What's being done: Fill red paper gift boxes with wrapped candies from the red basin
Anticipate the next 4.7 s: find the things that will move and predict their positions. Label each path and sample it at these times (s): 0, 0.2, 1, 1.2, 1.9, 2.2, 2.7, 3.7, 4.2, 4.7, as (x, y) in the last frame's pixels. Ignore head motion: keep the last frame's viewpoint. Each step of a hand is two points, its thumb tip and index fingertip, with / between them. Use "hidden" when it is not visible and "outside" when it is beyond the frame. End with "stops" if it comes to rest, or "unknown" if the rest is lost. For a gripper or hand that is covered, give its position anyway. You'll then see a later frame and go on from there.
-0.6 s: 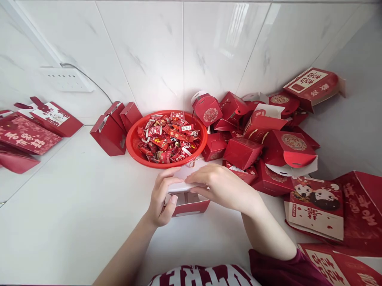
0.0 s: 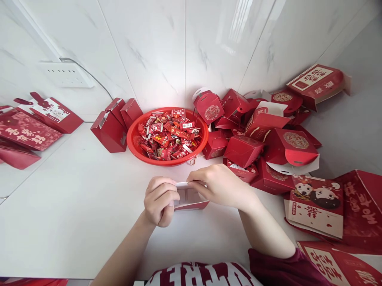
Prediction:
red paper gift box with window: (189, 197) (190, 197) (191, 195) (190, 194) (190, 177) (187, 173) stops
red and white wrapped candy: hidden hidden hidden hidden hidden hidden hidden hidden (185, 146) (177, 151)
left hand: (172, 199)/(179, 204) (172, 196)/(179, 198) (168, 193)/(173, 200) (166, 191)/(179, 189) (135, 145)/(141, 142) (140, 147)/(147, 144) (156, 148)/(162, 149) (161, 152)/(155, 162) (174, 140)/(167, 155) (178, 152)/(171, 158)
right hand: (193, 182)/(195, 190) (190, 186)/(185, 180) (205, 176)/(213, 189) (198, 177)/(204, 187) (202, 162)/(199, 166) (203, 155)/(196, 155) (207, 152)/(201, 154) (209, 151)/(205, 156) (190, 162)/(191, 142) (203, 150)/(195, 145)

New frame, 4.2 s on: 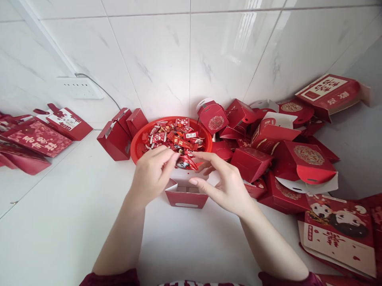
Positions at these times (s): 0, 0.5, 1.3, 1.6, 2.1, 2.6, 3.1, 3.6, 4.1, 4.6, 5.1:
red and white wrapped candy: (187, 161) (178, 167) hidden hidden hidden hidden hidden hidden hidden hidden hidden
red and gold candy packet: hidden hidden hidden hidden hidden hidden hidden (192, 148) (199, 141) (185, 155) (187, 154)
left hand: (176, 155)/(168, 171) (179, 168)/(172, 173) (178, 183)/(185, 183) (180, 183)/(184, 185) (178, 179)/(184, 180) (178, 182)/(183, 187) (177, 181)/(182, 187) (180, 181)/(182, 188) (182, 160)/(177, 148) (183, 158)/(184, 164) (173, 154)/(172, 163)
right hand: (192, 179)/(193, 157) (206, 167)/(197, 161) (203, 146)/(197, 142) (197, 145)/(193, 144) (199, 150)/(196, 145) (197, 149)/(195, 148) (194, 144)/(193, 142) (197, 147)/(197, 143) (208, 137)/(213, 139) (199, 146)/(202, 150) (188, 159)/(185, 151)

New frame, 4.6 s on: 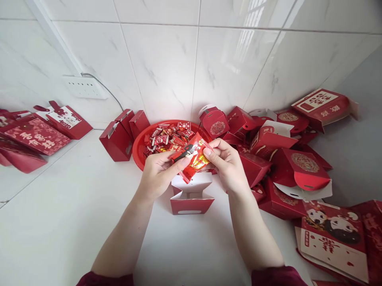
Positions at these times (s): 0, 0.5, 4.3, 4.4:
red paper gift box with window: (192, 197) (192, 197) (197, 202) (196, 203)
left hand: (191, 159)/(190, 165) (181, 156)/(179, 164) (178, 197)/(184, 197) (178, 197)/(185, 196)
right hand: (206, 149)/(208, 152) (196, 161)/(192, 153) unknown

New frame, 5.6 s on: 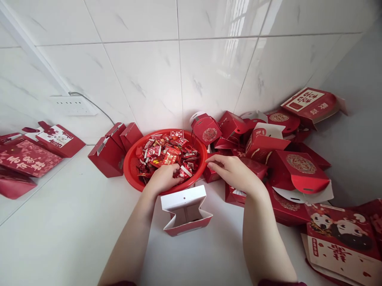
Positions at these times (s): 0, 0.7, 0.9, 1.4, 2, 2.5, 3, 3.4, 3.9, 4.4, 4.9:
pink candy packet with gold edge: hidden (154, 154) (158, 156) (167, 160) (186, 156) (186, 160) (182, 171) (183, 167) (180, 162) (185, 155) (186, 160)
left hand: (182, 178)/(178, 177) (157, 157)/(153, 152) (156, 160)/(155, 151) (164, 155)/(163, 151) (186, 163)/(185, 157) (187, 166)/(186, 165) (184, 163)/(186, 156) (191, 173)/(186, 162) (187, 168)/(187, 162) (187, 166)/(186, 167) (187, 170)/(181, 177)
right hand: (211, 163)/(205, 166) (212, 164)/(207, 168) (212, 164)/(207, 168) (203, 165)/(198, 163) (193, 160)/(195, 164) (191, 164)/(190, 162) (199, 164)/(187, 168) (191, 165)/(190, 159) (186, 169)/(187, 166) (187, 165)/(191, 164) (185, 168)/(190, 168)

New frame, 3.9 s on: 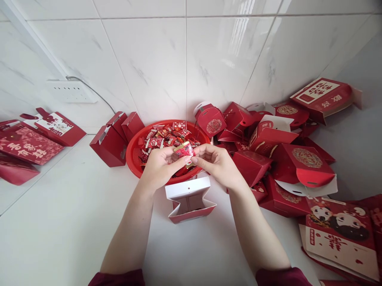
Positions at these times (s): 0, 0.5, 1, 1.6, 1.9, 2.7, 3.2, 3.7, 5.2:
pink candy packet with gold edge: (185, 152) (190, 145) (191, 150) (203, 161) (208, 177) (192, 197) hidden hidden hidden
left hand: (192, 158)/(192, 152) (192, 156)/(190, 157) (192, 160)/(185, 167) (185, 186)/(184, 184) (191, 211)/(195, 200) (190, 213)/(191, 192) (149, 156)/(149, 157) (181, 157)/(180, 147) (189, 169)/(186, 164)
right hand: (192, 159)/(191, 155) (192, 155)/(196, 154) (191, 157)/(195, 158) (205, 171)/(205, 165) (212, 191)/(212, 181) (200, 198)/(196, 196) (197, 185)/(204, 192) (202, 173)/(217, 185) (195, 172)/(192, 163)

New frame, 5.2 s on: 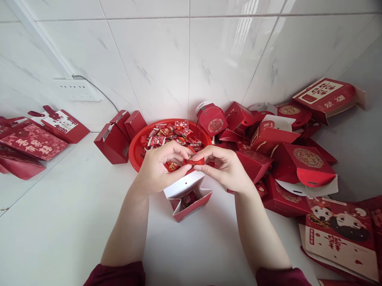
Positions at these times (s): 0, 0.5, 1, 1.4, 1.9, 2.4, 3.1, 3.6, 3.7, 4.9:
red paper gift box with window: (189, 198) (189, 198) (189, 198) (193, 204) (190, 214) (196, 211) (197, 209) (111, 242) (86, 220) (120, 142)
small red candy with white print: (195, 162) (192, 162) (196, 185) hidden hidden hidden hidden hidden hidden hidden
left hand: (190, 166)/(187, 160) (189, 166)/(191, 162) (185, 175)/(187, 169) (186, 215)/(191, 192) (189, 201)/(193, 193) (184, 191)/(181, 194) (188, 190)/(168, 194) (92, 200)/(92, 204) (50, 195)/(53, 198) (123, 153)/(118, 151)
right hand: (196, 168)/(193, 160) (197, 168)/(196, 164) (202, 189)/(196, 181) (202, 199)/(191, 176) (203, 194)/(196, 195) (201, 190)/(198, 194) (199, 188)/(203, 197) (206, 202)/(195, 196) (212, 195)/(202, 192) (208, 183)/(201, 186)

